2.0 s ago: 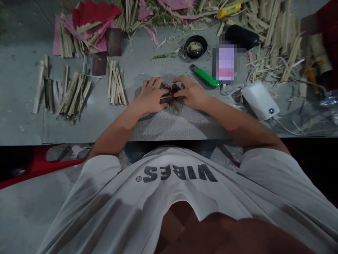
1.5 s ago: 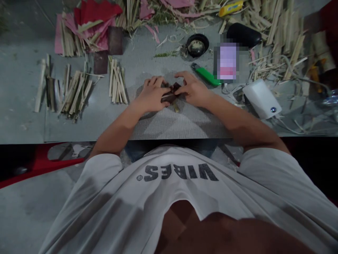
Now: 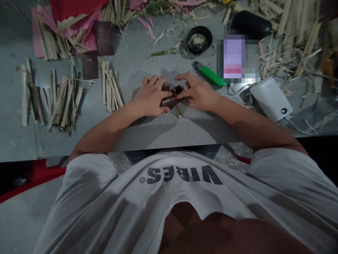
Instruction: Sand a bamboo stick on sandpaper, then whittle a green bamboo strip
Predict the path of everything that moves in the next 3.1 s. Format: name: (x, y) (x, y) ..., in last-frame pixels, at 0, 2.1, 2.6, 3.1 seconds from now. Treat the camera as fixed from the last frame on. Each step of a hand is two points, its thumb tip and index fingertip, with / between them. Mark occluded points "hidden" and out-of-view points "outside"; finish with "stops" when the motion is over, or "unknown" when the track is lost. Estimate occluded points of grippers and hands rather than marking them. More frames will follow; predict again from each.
thin pale bamboo stick: (171, 99) (249, 26) (251, 23) hidden
left hand: (171, 111)/(170, 100) (170, 106)/(172, 87) stops
right hand: (182, 100)/(173, 104) (258, 30)/(243, 48) (260, 28)/(243, 47) unknown

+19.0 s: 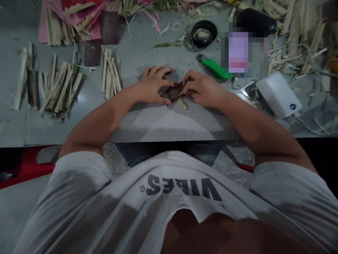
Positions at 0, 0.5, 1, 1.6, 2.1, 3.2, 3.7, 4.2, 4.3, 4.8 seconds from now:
thin pale bamboo stick: (180, 94) (181, 90) (183, 87) (179, 79) (183, 67) (225, 59) (181, 86) (182, 86) (179, 90) (178, 89)
left hand: (175, 102)/(176, 87) (174, 102)/(175, 87) (174, 101)/(174, 87) (175, 86)/(172, 84) (168, 74)/(160, 85) (177, 91)/(177, 83) (172, 98)/(172, 89) (170, 99)/(171, 90) stops
right hand: (181, 92)/(184, 93) (179, 94)/(183, 92) (181, 92)/(182, 93) (185, 77)/(182, 78) (199, 59)/(199, 58) (227, 52)/(206, 69) (182, 85)/(188, 85) (181, 87)/(190, 86) (180, 89)/(188, 88) (179, 88)/(184, 89)

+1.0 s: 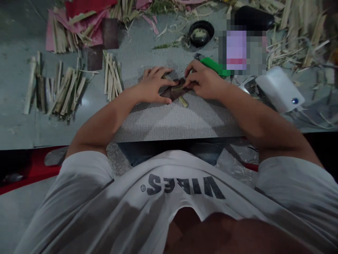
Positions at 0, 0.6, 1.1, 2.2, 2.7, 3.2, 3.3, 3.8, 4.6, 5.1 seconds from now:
thin pale bamboo stick: (182, 88) (178, 81) (182, 69) (221, 60) (181, 87) (181, 87) (178, 91) (177, 90) (174, 95) (176, 85)
left hand: (174, 102)/(174, 88) (174, 87)/(172, 86) (166, 76)/(160, 86) (176, 92)/(177, 85) (172, 99)/(172, 90) (170, 100)/(171, 91) (170, 100)/(171, 91) (170, 100)/(170, 93) (171, 99)/(171, 94) (171, 98)/(173, 92)
right hand: (180, 93)/(182, 94) (183, 78)/(181, 80) (197, 61)/(197, 59) (221, 53)/(203, 70) (181, 86)/(187, 86) (180, 88)/(189, 87) (180, 90)/(187, 89) (178, 90)/(183, 90) (177, 90)/(180, 90) (181, 85)/(176, 79)

